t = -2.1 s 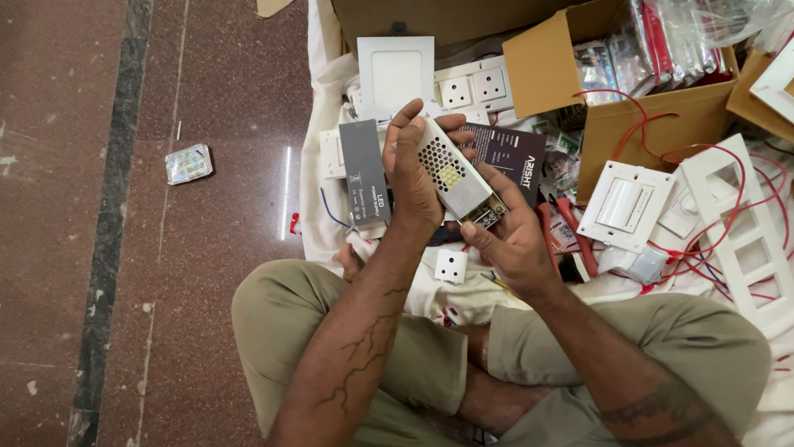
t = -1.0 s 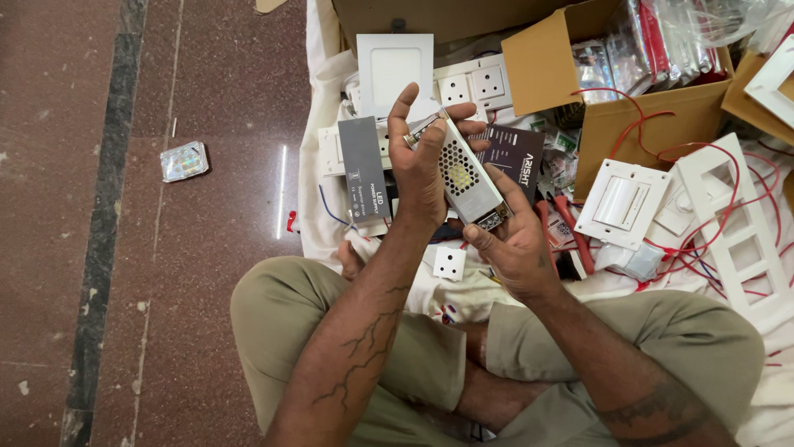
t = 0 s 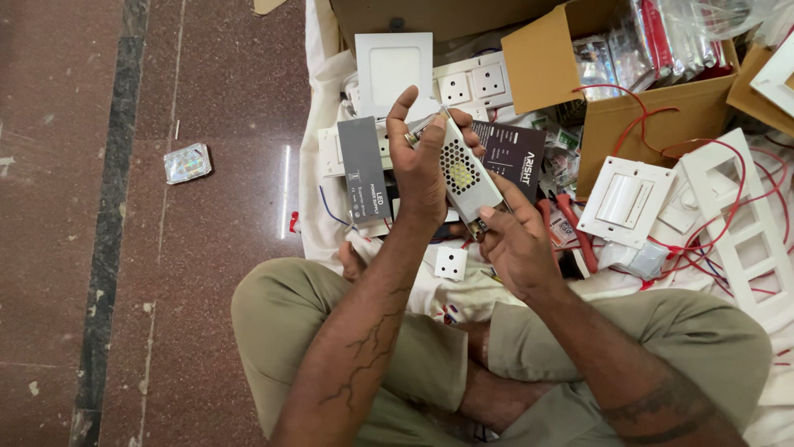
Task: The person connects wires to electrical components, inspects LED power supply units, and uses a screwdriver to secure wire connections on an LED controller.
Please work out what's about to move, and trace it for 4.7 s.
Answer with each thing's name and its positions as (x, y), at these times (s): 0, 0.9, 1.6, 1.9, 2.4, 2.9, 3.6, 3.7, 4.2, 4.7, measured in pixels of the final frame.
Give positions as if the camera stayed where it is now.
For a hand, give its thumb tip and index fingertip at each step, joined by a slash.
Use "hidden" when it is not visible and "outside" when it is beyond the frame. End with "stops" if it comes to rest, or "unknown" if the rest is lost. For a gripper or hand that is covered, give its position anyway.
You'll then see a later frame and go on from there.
silver perforated LED power supply: (458, 171) (460, 172) (449, 169) (446, 170) (440, 171) (452, 170) (455, 164) (447, 162) (428, 160) (451, 167)
black LED strip light box: (510, 158) (510, 158) (510, 158) (510, 158) (510, 158) (510, 158) (510, 158) (510, 158) (493, 171) (621, 134)
left hand: (439, 120)/(416, 91) (435, 123)/(456, 129) (441, 125)/(447, 126) (417, 120)/(446, 121) (399, 120)/(448, 125) (460, 120)/(455, 126) (467, 135)/(429, 128) (457, 134)/(422, 127) (444, 159)/(388, 130) (453, 195)/(441, 144)
right hand: (487, 212)/(478, 173) (463, 234)/(482, 166) (462, 237)/(485, 162) (469, 227)/(482, 161) (475, 219)/(482, 164) (485, 205)/(486, 165) (459, 215)/(463, 176) (462, 216)/(472, 182) (514, 187)/(515, 195) (703, 128)/(692, 129)

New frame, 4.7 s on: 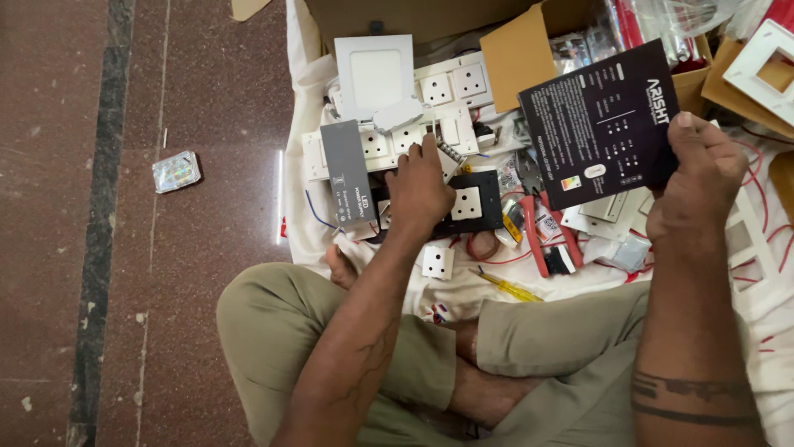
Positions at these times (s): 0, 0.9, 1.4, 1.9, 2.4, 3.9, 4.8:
silver perforated LED power supply: (434, 164) (451, 188) (453, 190) (456, 191) (419, 213) stops
black LED strip light box: (600, 125) (577, 137) (560, 145) (561, 142) (463, 156) (499, 150) (513, 151)
left hand: (441, 192)/(427, 141) (462, 206)/(479, 170) (459, 218)/(468, 172) (467, 228)/(469, 160) (402, 138)/(413, 127) (445, 156)/(455, 170) (453, 164)/(462, 176)
right hand: (682, 117)/(671, 118) (655, 120)/(641, 113) (637, 124)/(621, 119) (639, 123)/(621, 121) (517, 160)/(507, 132) (565, 146)/(547, 140) (585, 128)/(560, 141)

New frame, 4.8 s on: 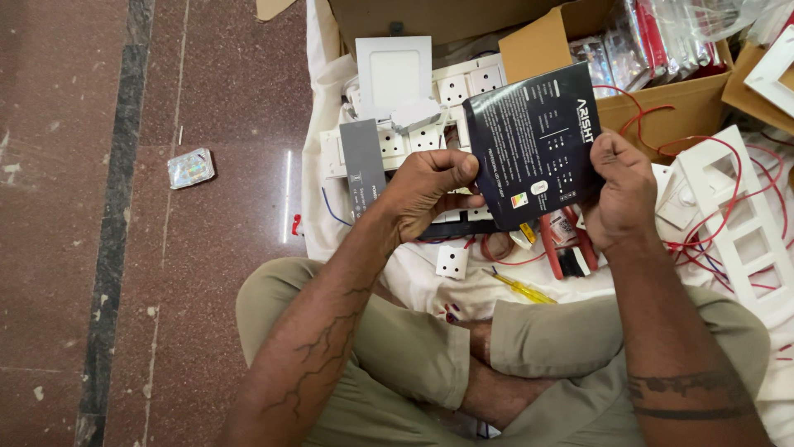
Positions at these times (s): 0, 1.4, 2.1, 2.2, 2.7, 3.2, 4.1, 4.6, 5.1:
black LED strip light box: (535, 147) (567, 151) (536, 171) (533, 171) (527, 146) (555, 125) (628, 58) stops
reel of blue LED strip: hidden hidden (462, 156) (460, 157) (452, 157) (477, 152) (462, 113) (425, 84) (422, 100)
left hand: (471, 161)/(479, 174) (461, 160)/(482, 158) (465, 162)/(469, 170) (464, 165)/(470, 174) (448, 152)/(457, 161) (437, 131)/(443, 141) (412, 117)/(422, 121) (408, 115)/(393, 98) (405, 118)/(396, 109)
right hand: (604, 128)/(578, 141) (615, 140)/(602, 135) (569, 163)/(581, 160) (569, 165)/(578, 163) (639, 137)/(600, 101) (613, 134)/(599, 130) (474, 236)/(467, 198) (603, 142)/(593, 132) (685, 134)/(740, 109)

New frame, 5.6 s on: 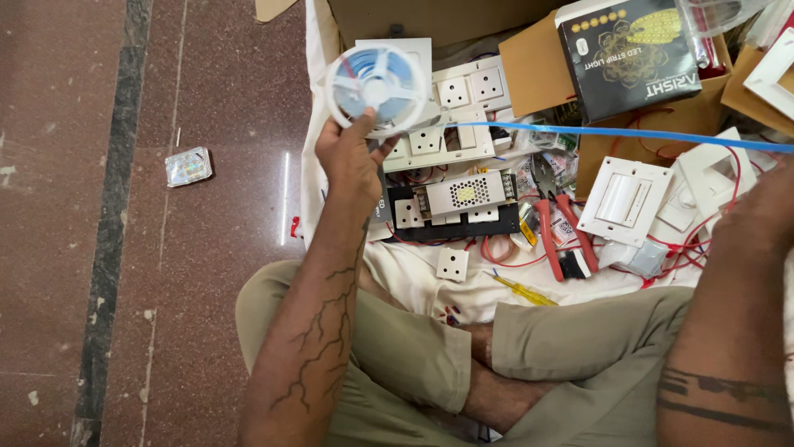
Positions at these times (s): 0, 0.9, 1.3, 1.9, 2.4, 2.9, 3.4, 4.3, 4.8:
silver perforated LED power supply: (464, 194) (464, 194) (464, 194) (464, 194) (464, 194) (473, 190) (487, 177) (496, 187) (472, 207)
reel of blue LED strip: (376, 91) (422, 108) stops
left hand: (370, 112)/(361, 102) (406, 125)/(363, 83) (506, 164)/(517, 166) (507, 161)/(509, 160) (515, 172)/(514, 166) (486, 212)/(484, 168) (491, 205)/(487, 158) (502, 201)/(500, 166) (511, 179)/(491, 154)
right hand: (772, 147)/(762, 135) (617, 141)/(631, 136) (538, 178)/(549, 168) (518, 184)/(516, 174) (544, 171)/(535, 172) (568, 154)/(563, 152) (573, 156)/(570, 155) (537, 195)/(544, 185) (546, 171)/(539, 165)

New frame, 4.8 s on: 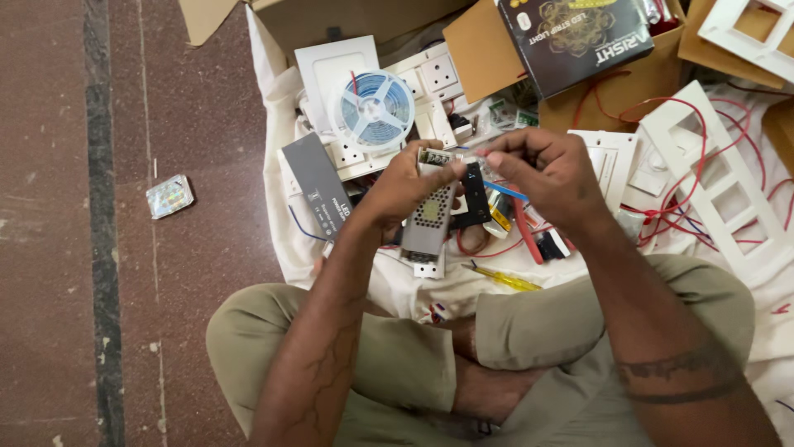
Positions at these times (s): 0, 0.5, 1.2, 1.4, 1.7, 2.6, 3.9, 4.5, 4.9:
silver perforated LED power supply: (429, 206) (409, 224) (421, 213) (414, 208) (393, 200) (401, 187) (418, 180) (426, 177) (427, 181)
yellow screwdriver: (507, 279) (507, 279) (507, 279) (507, 279) (491, 284) (473, 193) (479, 206) (464, 204) (458, 211)
left hand: (463, 173)/(446, 147) (426, 195)/(441, 187) (450, 181)/(454, 162) (435, 170)/(445, 156) (406, 159)/(410, 145) (442, 171)/(437, 164) (451, 184)/(440, 171) (458, 170)/(443, 156) (457, 173)/(442, 157)
right hand: (495, 160)/(488, 154) (500, 154)/(493, 139) (474, 173)/(466, 155) (471, 177)/(486, 164) (500, 290)/(507, 272) (473, 205)/(455, 186) (462, 207)/(468, 186) (480, 204)/(468, 206) (472, 214)/(454, 225)

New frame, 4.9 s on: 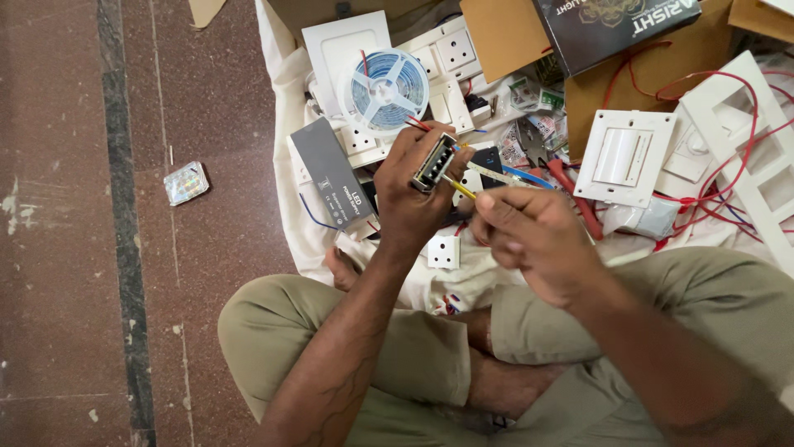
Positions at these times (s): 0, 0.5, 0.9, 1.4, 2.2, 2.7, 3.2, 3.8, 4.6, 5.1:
yellow screwdriver: (471, 195) (472, 206) (478, 208) (484, 204) (498, 194) (481, 186) (481, 185) (484, 199) stops
right hand: (487, 199)/(468, 210) (477, 215)/(479, 205) (497, 197)/(478, 198) (501, 195)/(485, 184) (484, 204)/(488, 181) (489, 194)/(482, 182) (489, 188)/(482, 179) (476, 202)/(489, 186) (493, 196)/(472, 218) (480, 205)/(488, 221)

